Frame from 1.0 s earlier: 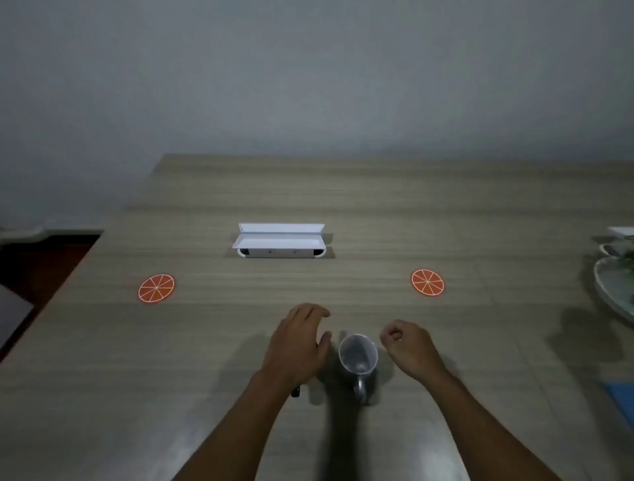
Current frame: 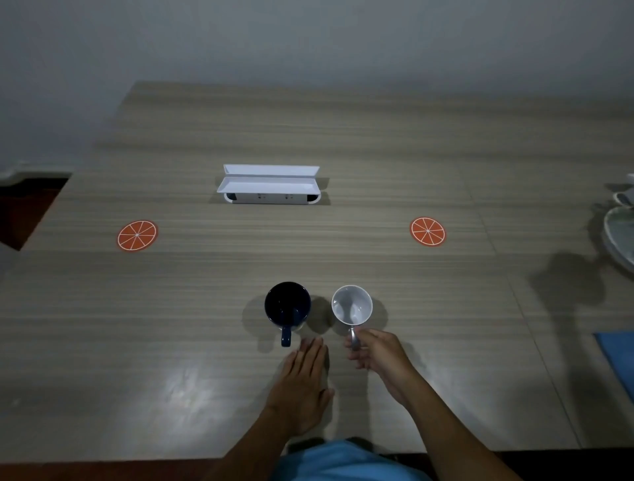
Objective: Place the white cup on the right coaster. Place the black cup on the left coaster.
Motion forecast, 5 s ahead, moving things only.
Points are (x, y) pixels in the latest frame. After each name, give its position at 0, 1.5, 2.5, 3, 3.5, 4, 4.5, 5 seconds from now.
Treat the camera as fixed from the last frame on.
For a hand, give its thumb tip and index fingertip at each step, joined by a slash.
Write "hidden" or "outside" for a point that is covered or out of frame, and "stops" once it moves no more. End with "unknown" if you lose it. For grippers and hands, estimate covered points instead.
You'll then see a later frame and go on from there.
white cup: (352, 307) (446, 219) (440, 223) stops
black cup: (287, 305) (287, 305) (287, 305) (287, 305) (287, 305) (287, 305) (288, 304) (239, 285)
left hand: (332, 391)/(319, 350) (376, 280)/(354, 257) (375, 282)/(353, 259) (375, 278)/(353, 257) (346, 342)/(339, 314) (291, 373)/(284, 349) (290, 337)/(293, 336) (224, 310)/(237, 313)
right hand: (354, 329)/(347, 341) (450, 233)/(443, 230) (448, 230)/(440, 231) (441, 249)/(445, 248) (398, 328)/(396, 321) (324, 349)/(339, 315) (325, 348)/(338, 315) (285, 331)/(304, 299)

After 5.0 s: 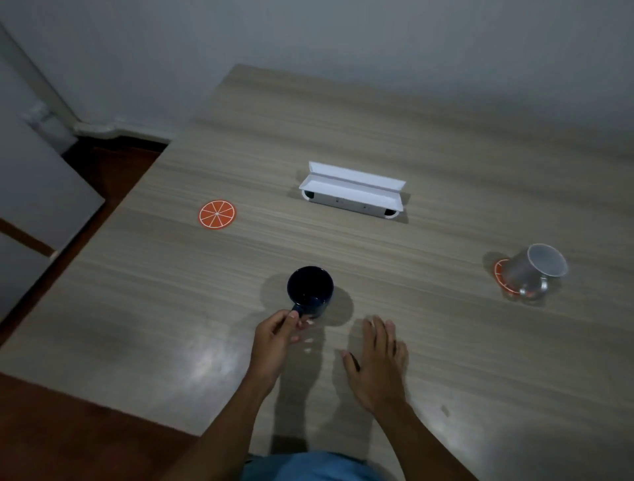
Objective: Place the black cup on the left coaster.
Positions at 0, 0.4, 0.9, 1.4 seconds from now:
black cup: (310, 291) (233, 236) (204, 190) (204, 192)
left hand: (294, 314)/(306, 320) (221, 256)/(231, 259) (199, 210)/(206, 208) (199, 211)/(204, 209)
right hand: (346, 348)/(368, 319) (276, 300)/(298, 275) (272, 296)/(293, 274) (273, 295)/(299, 269)

